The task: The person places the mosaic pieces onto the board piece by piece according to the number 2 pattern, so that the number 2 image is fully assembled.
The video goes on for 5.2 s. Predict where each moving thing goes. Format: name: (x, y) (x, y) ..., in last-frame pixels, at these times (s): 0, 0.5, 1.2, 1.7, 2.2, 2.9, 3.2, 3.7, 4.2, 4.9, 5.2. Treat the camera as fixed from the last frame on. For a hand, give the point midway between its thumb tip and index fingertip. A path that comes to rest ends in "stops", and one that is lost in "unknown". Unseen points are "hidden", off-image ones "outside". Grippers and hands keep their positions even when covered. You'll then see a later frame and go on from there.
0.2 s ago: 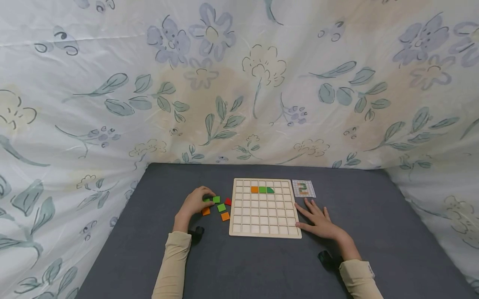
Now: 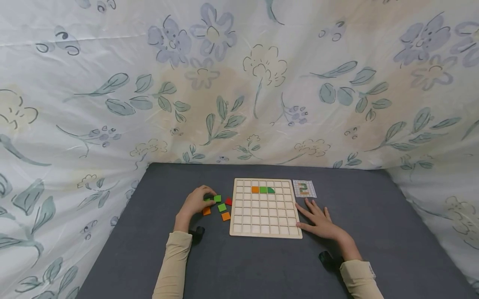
light green square tile: (218, 199) (223, 198) (236, 197) (247, 198) (257, 197) (266, 198) (270, 197) stops
left hand: (217, 200) (222, 199) (236, 199) (248, 198) (258, 197) (267, 198) (270, 198) stops

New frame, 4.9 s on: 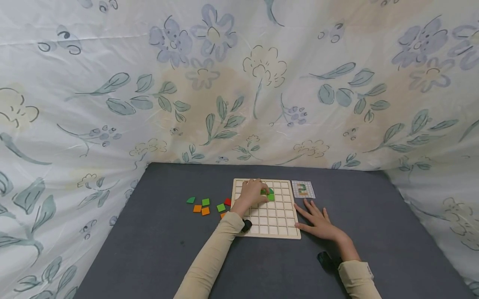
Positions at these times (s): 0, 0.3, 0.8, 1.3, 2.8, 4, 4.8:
left hand: (272, 198) (271, 198) (267, 198) (261, 196) (230, 197) (205, 199) (198, 199)

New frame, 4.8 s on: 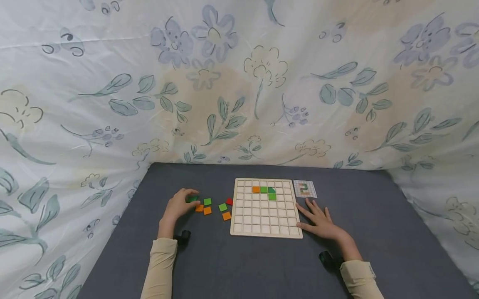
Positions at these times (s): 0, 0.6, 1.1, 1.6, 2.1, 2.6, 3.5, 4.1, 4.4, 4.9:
dark green quarter-circle tile: (193, 200) (193, 200) (195, 198) (193, 197) (194, 197) (195, 197) (198, 195) (206, 193) (209, 192) (220, 192)
left hand: (200, 199) (200, 200) (198, 198) (193, 197) (193, 198) (195, 197) (201, 195) (209, 193) (212, 192) (223, 193)

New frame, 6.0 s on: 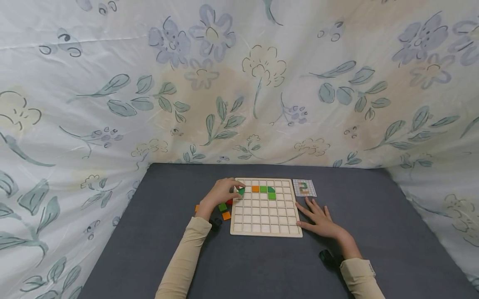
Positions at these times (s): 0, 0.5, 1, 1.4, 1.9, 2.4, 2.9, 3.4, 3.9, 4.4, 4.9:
dark green quarter-circle tile: (242, 191) (249, 192) (257, 195) (262, 197) (269, 199) (272, 201) stops
left hand: (245, 192) (252, 193) (260, 196) (266, 198) (273, 200) (276, 202) (277, 204) (277, 204) (274, 204) (271, 202) (263, 199)

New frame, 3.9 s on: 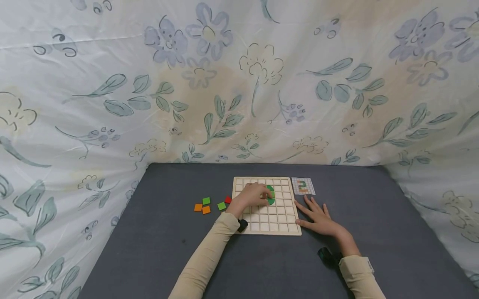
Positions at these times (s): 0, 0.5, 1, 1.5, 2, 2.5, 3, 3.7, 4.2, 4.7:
left hand: (273, 202) (270, 201) (262, 197) (249, 196) (235, 198) (221, 198) (212, 200) (208, 202) (209, 201) (217, 199)

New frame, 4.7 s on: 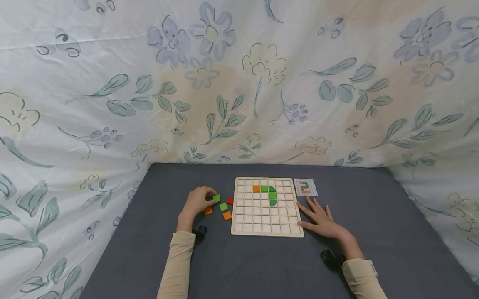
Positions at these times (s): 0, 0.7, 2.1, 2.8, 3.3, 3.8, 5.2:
light green square tile: (216, 198) (225, 199) (249, 199) (260, 200) (265, 202) stops
left hand: (219, 199) (228, 200) (253, 200) (263, 201) (268, 203) (268, 203) (259, 201)

